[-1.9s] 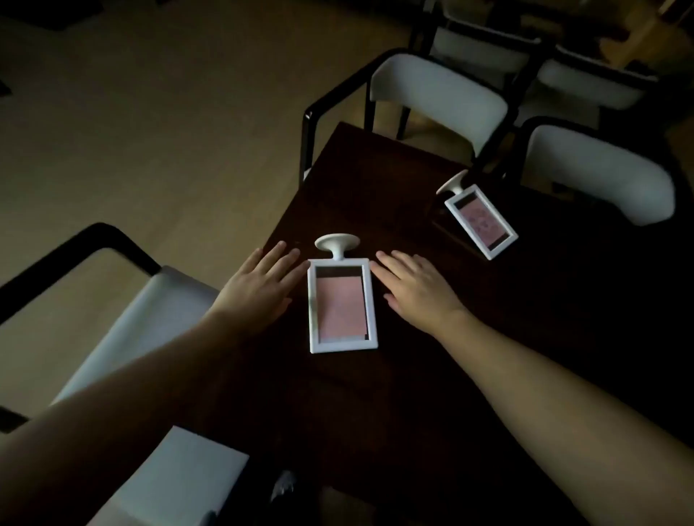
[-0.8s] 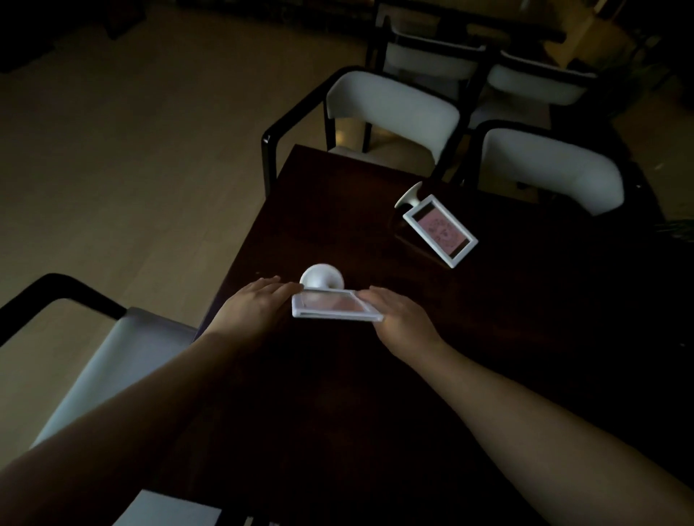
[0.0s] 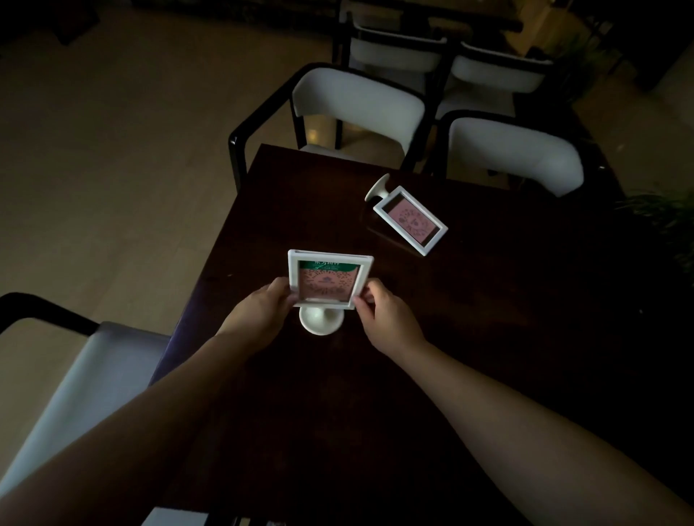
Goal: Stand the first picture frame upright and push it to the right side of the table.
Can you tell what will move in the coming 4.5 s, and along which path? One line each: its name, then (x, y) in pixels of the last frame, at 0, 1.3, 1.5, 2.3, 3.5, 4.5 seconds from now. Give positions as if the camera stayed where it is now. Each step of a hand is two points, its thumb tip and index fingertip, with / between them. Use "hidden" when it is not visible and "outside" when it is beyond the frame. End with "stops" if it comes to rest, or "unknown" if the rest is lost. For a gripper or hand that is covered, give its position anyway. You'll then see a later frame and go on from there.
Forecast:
white picture frame with pink and green card: (327, 285) (334, 287) (344, 289) (443, 310) (577, 325) (684, 313)
left hand: (295, 298)/(291, 291) (311, 361)/(314, 318) (320, 363)/(324, 319) (430, 388)/(428, 346) (543, 388)/(549, 350) (667, 376)/(660, 343)
right hand: (356, 300)/(360, 293) (330, 357)/(335, 323) (339, 360)/(346, 326) (434, 377)/(440, 346) (560, 386)/(563, 359) (673, 372)/(671, 348)

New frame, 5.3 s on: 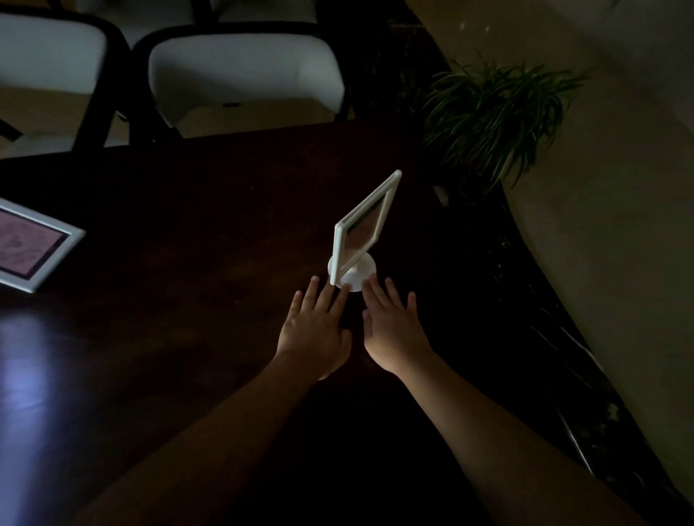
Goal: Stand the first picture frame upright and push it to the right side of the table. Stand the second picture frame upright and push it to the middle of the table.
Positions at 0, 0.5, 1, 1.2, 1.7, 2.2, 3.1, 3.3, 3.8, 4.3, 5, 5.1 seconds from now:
white picture frame with pink card: (24, 244) (24, 244) (24, 244) (24, 244) (24, 244) (19, 240) (11, 299) (7, 307) (53, 307) (50, 314) (71, 315) (71, 315)
left hand: (348, 326)/(344, 281) (340, 326)/(333, 282) (239, 352)/(212, 295) (126, 366)/(95, 308) outside (2, 305)/outside outside outside outside/(9, 363) outside/(5, 386) (59, 406)/(33, 343) (70, 406)/(47, 345)
right hand: (366, 310)/(367, 279) (366, 310)/(368, 276) (293, 344)/(295, 304) (212, 346)/(216, 297) (38, 277)/(47, 227) (30, 258)/(65, 217) (56, 301)/(65, 292) (40, 305)/(59, 287) outside outside (82, 306)/(117, 274) (106, 337)/(137, 304)

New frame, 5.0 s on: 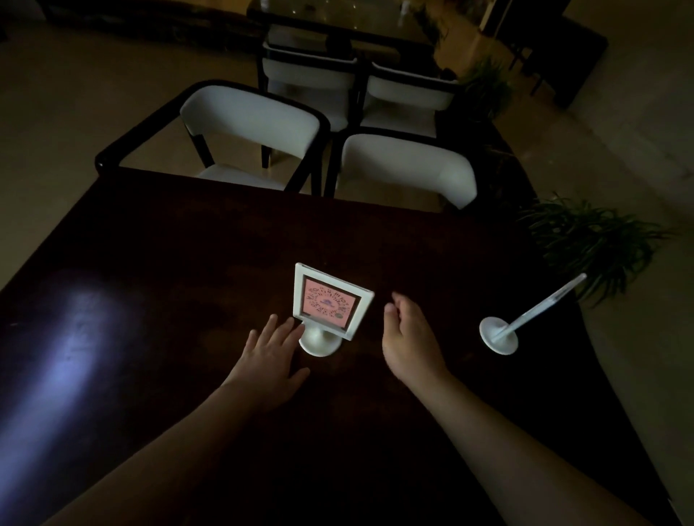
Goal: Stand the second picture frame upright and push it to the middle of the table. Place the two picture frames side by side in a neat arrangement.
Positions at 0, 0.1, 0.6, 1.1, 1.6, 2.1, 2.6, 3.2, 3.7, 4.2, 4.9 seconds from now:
white picture frame with pink and green card: (534, 311) (534, 311) (534, 311) (534, 311) (534, 311) (534, 311) (534, 311) (534, 311) (536, 313) (519, 315) (533, 316)
white picture frame with pink card: (329, 307) (329, 307) (328, 306) (369, 309) (429, 318) (460, 316) (468, 313) (471, 312) (487, 316) (486, 318) (491, 310)
left hand: (309, 369)/(300, 318) (309, 372)/(300, 322) (308, 368)/(307, 325) (348, 369)/(348, 328) (392, 369)/(404, 334) (422, 366)/(433, 332) (432, 362)/(442, 328) (421, 362)/(425, 319) (487, 303)/(496, 261) (514, 294)/(512, 279) (517, 285)/(513, 282)
right hand: (388, 304)/(394, 289) (380, 328)/(388, 313) (307, 366)/(320, 337) (349, 366)/(360, 345) (412, 385)/(417, 352) (441, 378)/(447, 349) (448, 376)/(457, 345) (481, 384)/(484, 352) (578, 321)/(572, 296) (570, 297)/(555, 286) (579, 291)/(565, 287)

